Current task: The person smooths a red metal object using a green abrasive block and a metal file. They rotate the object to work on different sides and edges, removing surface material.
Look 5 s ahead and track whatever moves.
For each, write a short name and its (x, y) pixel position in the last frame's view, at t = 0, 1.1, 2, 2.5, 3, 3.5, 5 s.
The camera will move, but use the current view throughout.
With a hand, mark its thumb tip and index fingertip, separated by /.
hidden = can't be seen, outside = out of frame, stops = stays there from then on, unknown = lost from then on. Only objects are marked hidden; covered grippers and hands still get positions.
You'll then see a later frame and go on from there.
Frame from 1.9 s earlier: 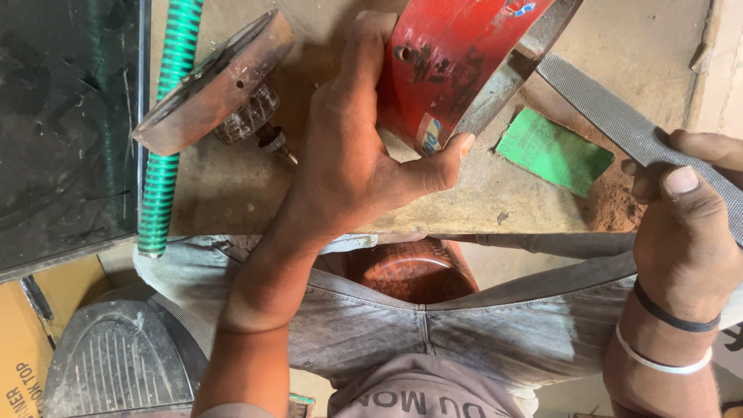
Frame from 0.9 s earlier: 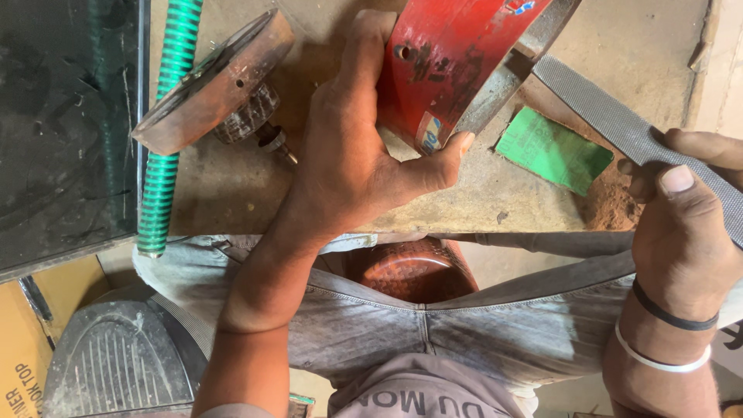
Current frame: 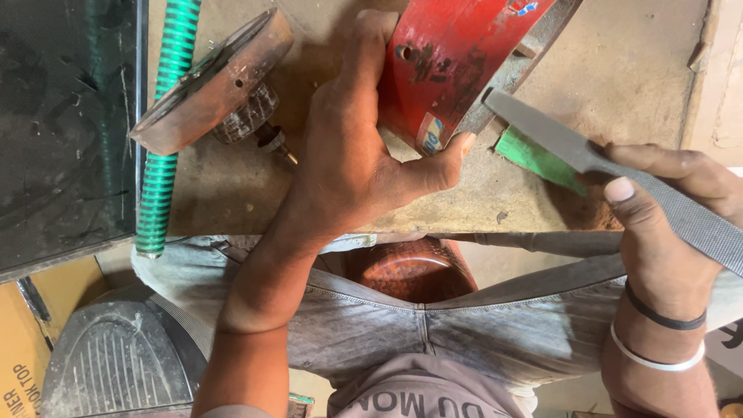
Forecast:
flat metal file: (627, 186) (636, 182) (632, 184) (608, 234) (621, 229) (618, 218) (605, 238)
left hand: (471, 144)/(420, 66) (470, 143)/(422, 51) (468, 146)/(424, 51) (470, 146)/(427, 50) (475, 146)/(429, 56) (470, 144)/(425, 52) (463, 149)/(421, 45)
right hand: (609, 178)/(622, 165) (625, 180)/(637, 166) (613, 181)/(625, 168) (558, 198)/(577, 182) (571, 194)/(591, 178) (580, 200)/(598, 185) (541, 204)/(562, 185)

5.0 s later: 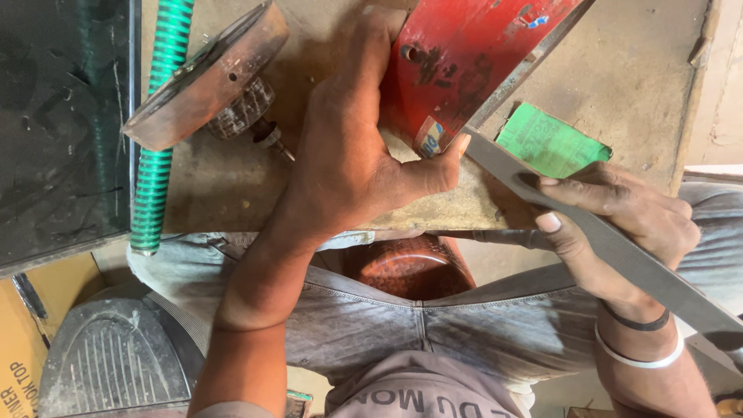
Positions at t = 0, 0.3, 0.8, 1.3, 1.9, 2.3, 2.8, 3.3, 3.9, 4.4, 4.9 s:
flat metal file: (604, 236) (601, 223) (620, 207) (613, 209) (610, 223) stops
right hand: (540, 202)/(561, 182) (552, 189)/(571, 170) (570, 182)/(586, 164) (566, 190)/(587, 174) (549, 198)/(576, 178) (549, 198)/(573, 176) (546, 198)/(573, 177) (552, 194)/(576, 173) (547, 199)/(572, 182) (558, 193)/(577, 171) (549, 198)/(574, 175)

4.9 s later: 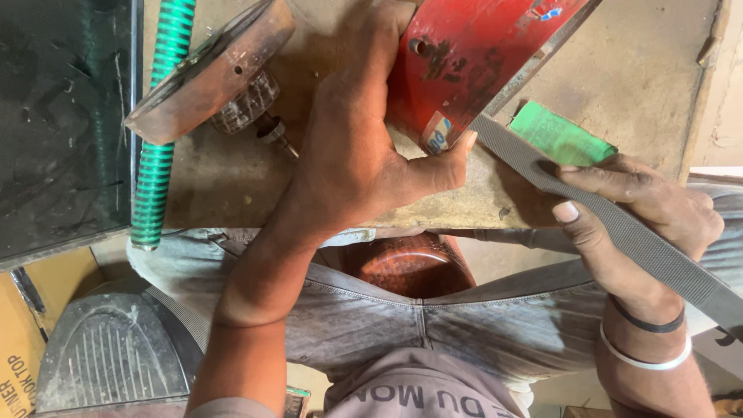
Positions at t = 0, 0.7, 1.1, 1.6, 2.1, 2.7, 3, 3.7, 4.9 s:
red metal cylindrical housing: (483, 57) (482, 57) (485, 56) (485, 57) (482, 56) (481, 53) (480, 54) (500, 61) (477, 61)
flat metal file: (614, 222) (613, 224) (614, 223) (615, 223) (622, 217) (644, 182) (641, 183) (634, 208) (618, 217)
left hand: (464, 141)/(428, 34) (464, 141)/(428, 44) (463, 143)/(427, 35) (464, 142)/(427, 38) (462, 138)/(430, 40) (461, 137)/(427, 46) (457, 140)/(427, 49) (464, 148)/(433, 53) (461, 139)/(425, 47)
right hand: (554, 197)/(579, 173) (552, 198)/(577, 180) (551, 196)/(577, 178) (553, 198)/(577, 180) (566, 190)/(586, 174) (640, 183)/(644, 163) (635, 174)/(637, 158) (579, 179)/(599, 159) (580, 198)/(598, 186)

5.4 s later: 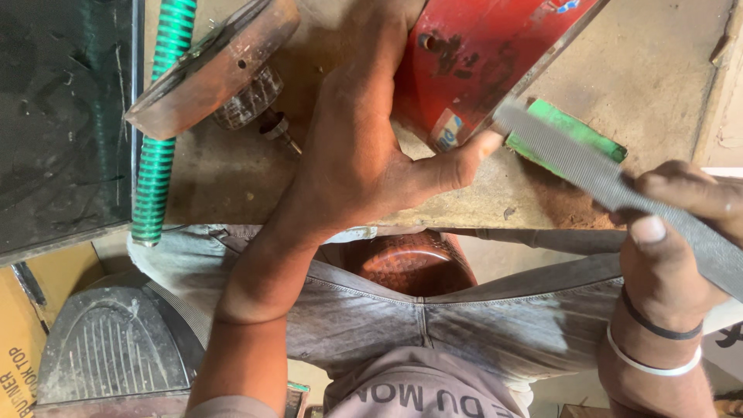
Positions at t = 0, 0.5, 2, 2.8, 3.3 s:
red metal cylindrical housing: (490, 52) (502, 58) (501, 63) (481, 71) (486, 83)
flat metal file: (644, 203) (605, 265) (618, 259) (606, 262) (600, 254)
left hand: (485, 146)/(441, 22) (480, 155)/(443, 22) (457, 151)/(422, 23) (456, 146)/(438, 33) (459, 161)/(433, 43)
right hand: (633, 224)/(643, 206) (553, 220)/(565, 210) (541, 202)/(553, 189) (544, 222)/(552, 203) (546, 209)/(555, 190)

